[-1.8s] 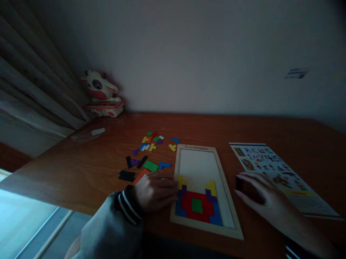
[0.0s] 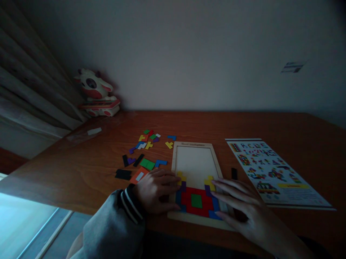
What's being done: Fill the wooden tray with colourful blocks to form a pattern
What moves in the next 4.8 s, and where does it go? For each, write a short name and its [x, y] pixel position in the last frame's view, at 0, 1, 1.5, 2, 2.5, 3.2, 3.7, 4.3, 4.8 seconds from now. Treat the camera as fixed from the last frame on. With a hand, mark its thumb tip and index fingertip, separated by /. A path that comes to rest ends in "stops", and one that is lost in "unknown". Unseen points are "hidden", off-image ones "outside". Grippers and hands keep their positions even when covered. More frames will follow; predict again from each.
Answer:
black bar block: [234, 174] [227, 187] [222, 199] [224, 204] [225, 206] [227, 212] [226, 208] stops
left hand: [179, 210]/[181, 188] [178, 199]/[180, 184] [177, 201]/[180, 185] [178, 201]/[181, 186] [180, 203]/[183, 188] [183, 206]/[185, 192] [128, 164]/[120, 164] [133, 169]/[128, 168] [134, 175]/[135, 171]
right hand: [221, 211]/[211, 192] [231, 195]/[225, 179] [229, 209]/[218, 193] [230, 215]/[224, 197] [227, 213]/[221, 191] [220, 216]/[212, 195] [217, 182]/[211, 174] [223, 180]/[218, 174] [225, 179]/[221, 172]

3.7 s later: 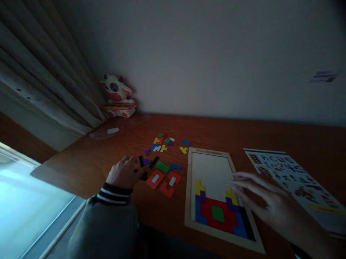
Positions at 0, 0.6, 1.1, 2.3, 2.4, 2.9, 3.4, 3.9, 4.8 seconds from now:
black bar block: [143, 176] [143, 177] [146, 175] [194, 181] [196, 186] [196, 192] hidden hidden hidden
left hand: [145, 164]/[137, 163] [149, 169]/[143, 168] [151, 176]/[150, 172] [187, 191]/[196, 190] [194, 195]/[201, 196] [200, 210]/[202, 204] [198, 207]/[204, 202] [200, 218]/[203, 204] [200, 220]/[202, 207]
right hand: [239, 193]/[230, 183] [244, 191]/[237, 184] [247, 191]/[241, 183] [249, 193]/[243, 184] [250, 194]/[243, 185] [253, 195]/[246, 189] [244, 202]/[234, 192] [241, 226]/[230, 202] [245, 232]/[230, 209]

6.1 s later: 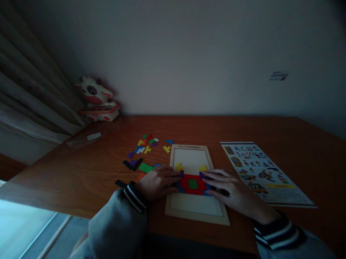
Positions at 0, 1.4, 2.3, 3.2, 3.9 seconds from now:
black bar block: [214, 188] [210, 177] [211, 180] [225, 176] hidden
black bar block: hidden [173, 174] [174, 176] [157, 171] hidden
green square block: [193, 184] [190, 172] stops
blue L-shaped block: [178, 187] [177, 174] stops
blue L-shaped block: [208, 190] [205, 178] stops
purple block: [181, 174] [180, 164] [180, 164] [180, 164] [179, 157]
purple block: [203, 176] [201, 167] [201, 167] [201, 167] [198, 157]
yellow block: [180, 167] [178, 159] [178, 159] [178, 159] [178, 151]
yellow block: [204, 169] [202, 160] [202, 160] [202, 160] [200, 150]
red zigzag block: [187, 178] [184, 167] stops
red zigzag block: [199, 180] [196, 168] stops
red zigzag block: [187, 189] [185, 176] stops
red zigzag block: [200, 190] [197, 178] stops
left hand: [179, 192]/[183, 179] [177, 185]/[178, 165] [178, 189]/[178, 169] [158, 177]/[160, 168] [178, 163]/[180, 159]
right hand: [209, 190]/[200, 179] [210, 182]/[204, 167] [212, 186]/[209, 166] [226, 182]/[225, 167] [204, 166]/[197, 159]

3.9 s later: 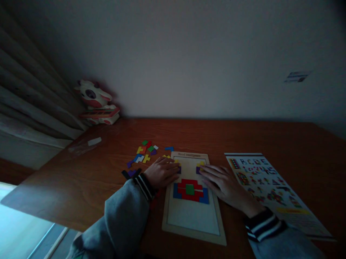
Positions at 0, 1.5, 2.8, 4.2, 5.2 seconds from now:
blue L-shaped block: [205, 197] [205, 197] [205, 197] [206, 192] [204, 189]
purple block: [199, 171] [199, 178] [199, 171] stops
left hand: [177, 178]/[180, 171] [178, 203]/[182, 178] [179, 170]/[180, 166] [178, 195]/[181, 180] [183, 196]/[188, 184]
right hand: [205, 182]/[198, 173] [205, 200]/[199, 179] [199, 171]/[195, 167] [199, 196]/[195, 181] [198, 189]/[197, 181]

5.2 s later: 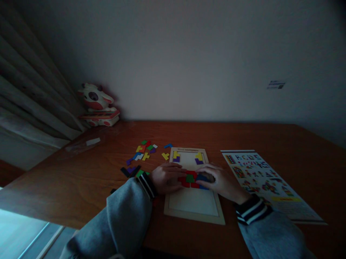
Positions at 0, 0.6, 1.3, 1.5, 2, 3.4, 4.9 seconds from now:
blue L-shaped block: hidden hidden [192, 175] [192, 176] [187, 179] [185, 187] [184, 187]
blue L-shaped block: [203, 180] [205, 186] [205, 186] [205, 186] [205, 186] [206, 185] [208, 194]
left hand: [183, 188]/[188, 177] [189, 188]/[194, 176] [192, 181]/[193, 169] [193, 187]/[194, 170] [185, 182]/[184, 177] [184, 195]/[188, 177] [184, 191]/[189, 181]
right hand: [198, 182]/[196, 174] [200, 173]/[197, 166] [195, 172]/[196, 170] [193, 174]/[194, 170] [191, 183]/[190, 181] [199, 191]/[194, 174] [214, 199]/[205, 191]

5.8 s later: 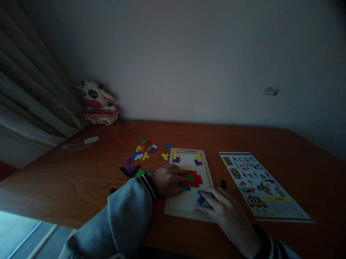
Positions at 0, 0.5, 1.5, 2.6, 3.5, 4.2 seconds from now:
blue L-shaped block: [202, 201] [204, 202] [198, 189] stops
left hand: [183, 191]/[189, 181] [183, 190]/[189, 182] [183, 191]/[189, 182] [170, 157]/[174, 153] [162, 150]/[164, 147] [169, 148]/[168, 146]
right hand: [198, 205]/[199, 196] [209, 203]/[204, 196] [200, 192]/[196, 184] [200, 179]/[197, 176] [202, 176]/[198, 173] [199, 195]/[194, 174]

